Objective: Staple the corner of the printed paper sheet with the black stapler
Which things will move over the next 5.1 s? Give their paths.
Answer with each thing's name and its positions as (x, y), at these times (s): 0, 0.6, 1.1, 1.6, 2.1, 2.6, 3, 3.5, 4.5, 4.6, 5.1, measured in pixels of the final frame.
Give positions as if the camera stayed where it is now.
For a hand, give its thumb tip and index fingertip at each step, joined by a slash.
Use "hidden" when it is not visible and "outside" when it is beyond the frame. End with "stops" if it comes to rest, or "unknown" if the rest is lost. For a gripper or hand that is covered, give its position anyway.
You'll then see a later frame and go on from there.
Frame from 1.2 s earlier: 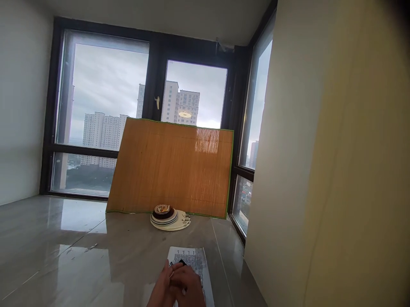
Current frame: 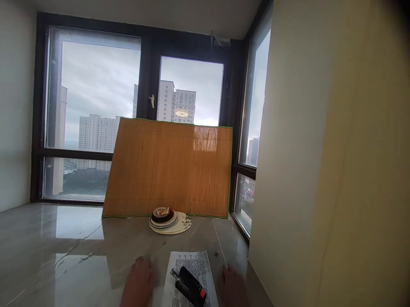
black stapler: (190, 287) (190, 287) (190, 287) (190, 287) (190, 287) (188, 285) (193, 282) (194, 283) (198, 278) (200, 278) (194, 293)
left hand: (148, 277)/(151, 268) (157, 257)/(160, 245) (166, 257)/(169, 251) (165, 252)/(170, 245) (171, 262)/(172, 265) (173, 266)/(176, 260) (176, 271)/(179, 271) (179, 280)/(182, 285) (180, 279)/(183, 280) (179, 276)/(183, 278) (183, 297)/(183, 286)
right hand: (223, 276)/(220, 274) (225, 274)/(221, 272) (225, 273)/(221, 274) (224, 274)/(220, 273) (224, 273)/(220, 277) (191, 298)/(190, 271) (199, 290)/(192, 276) (200, 289)/(196, 274) (200, 283)/(199, 269) (200, 283)/(200, 269) (194, 302)/(193, 284)

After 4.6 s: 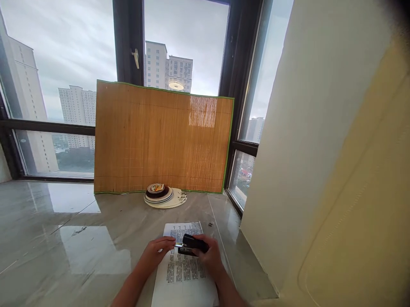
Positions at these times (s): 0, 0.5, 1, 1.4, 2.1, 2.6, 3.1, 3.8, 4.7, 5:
black stapler: (193, 245) (187, 257) (219, 236) (221, 240) (220, 239) (218, 240) (216, 243) (223, 231) (180, 258) (180, 258)
printed paper sheet: (184, 263) (184, 263) (184, 263) (184, 263) (184, 263) (184, 263) (184, 263) (188, 267) (204, 273) (177, 271)
left hand: (173, 245)/(177, 246) (177, 262)/(177, 253) (176, 248)/(176, 251) (199, 266)/(209, 244) (204, 268)/(212, 245) (205, 267)/(213, 246) (204, 268)/(213, 246) (176, 224)/(180, 221) (136, 245)/(139, 236) (138, 246)/(138, 236)
right hand: (193, 250)/(194, 238) (187, 267)/(187, 252) (218, 240)/(218, 231) (220, 238)/(217, 230) (221, 238)/(215, 231) (220, 238)/(213, 233) (223, 244)/(209, 235) (221, 230)/(223, 227) (205, 234)/(205, 226) (176, 232)/(179, 222)

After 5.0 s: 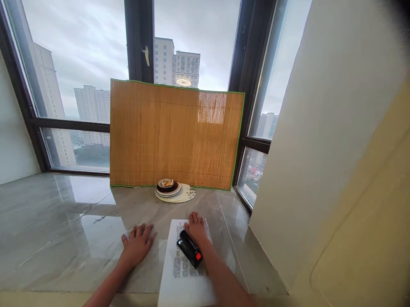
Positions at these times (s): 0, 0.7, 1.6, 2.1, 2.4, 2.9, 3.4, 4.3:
black stapler: (190, 248) (190, 248) (194, 243) (182, 241) (170, 244) (186, 238) (193, 254) (193, 254)
left hand: (151, 235)/(151, 226) (152, 234)/(157, 231) (187, 258)/(183, 235) (156, 229)/(165, 230) (158, 231)/(166, 231) (164, 234)/(166, 231) (174, 251)/(176, 242) (172, 237)/(169, 251)
right hand: (186, 225)/(188, 215) (190, 230)/(183, 227) (202, 248)/(203, 244) (183, 243)/(181, 236) (172, 252)/(165, 247) (189, 240)/(187, 233) (167, 250)/(158, 248) (221, 221)/(218, 220)

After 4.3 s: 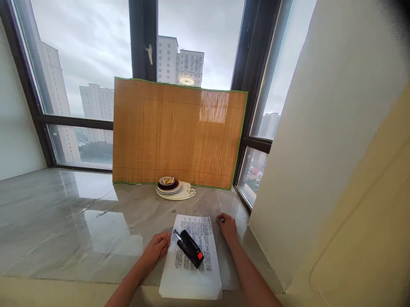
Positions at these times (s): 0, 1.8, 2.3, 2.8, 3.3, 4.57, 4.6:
black stapler: (190, 248) (189, 243) (194, 239) (193, 241) (195, 240) (192, 254) (192, 254)
left hand: (171, 232)/(167, 246) (164, 237)/(174, 226) (169, 234)/(173, 231) (176, 243)/(179, 243) (177, 243)/(179, 244) (177, 253)/(179, 249) (177, 253)/(178, 249)
right hand: (219, 219)/(217, 218) (190, 259)/(190, 237) (200, 244)/(196, 234) (199, 246)/(194, 237) (199, 245)/(196, 236) (194, 255)/(190, 246) (194, 255)/(190, 246)

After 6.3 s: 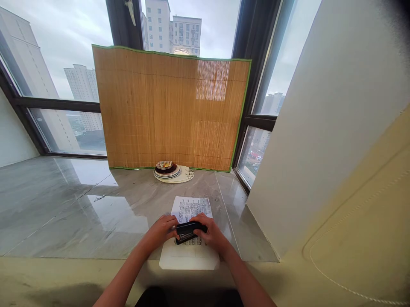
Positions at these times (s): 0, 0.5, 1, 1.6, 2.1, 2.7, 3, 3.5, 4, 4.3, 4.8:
black stapler: (190, 231) (190, 231) (190, 231) (229, 207) (224, 208) (224, 208) (223, 208) (223, 208) (224, 210) (224, 210) (226, 205)
left hand: (178, 232)/(180, 229) (179, 233)/(179, 229) (179, 234)/(178, 230) (180, 229)/(180, 228) (206, 224)/(215, 215) (207, 227)/(218, 215) stops
right hand: (193, 230)/(189, 223) (193, 231)/(189, 223) (193, 232)/(190, 223) (233, 206)/(231, 200) (228, 208)/(224, 201) (230, 209)/(222, 202) (230, 209)/(220, 202) (230, 210)/(219, 204) (233, 215)/(217, 205) (231, 215)/(217, 204) (233, 205)/(226, 197)

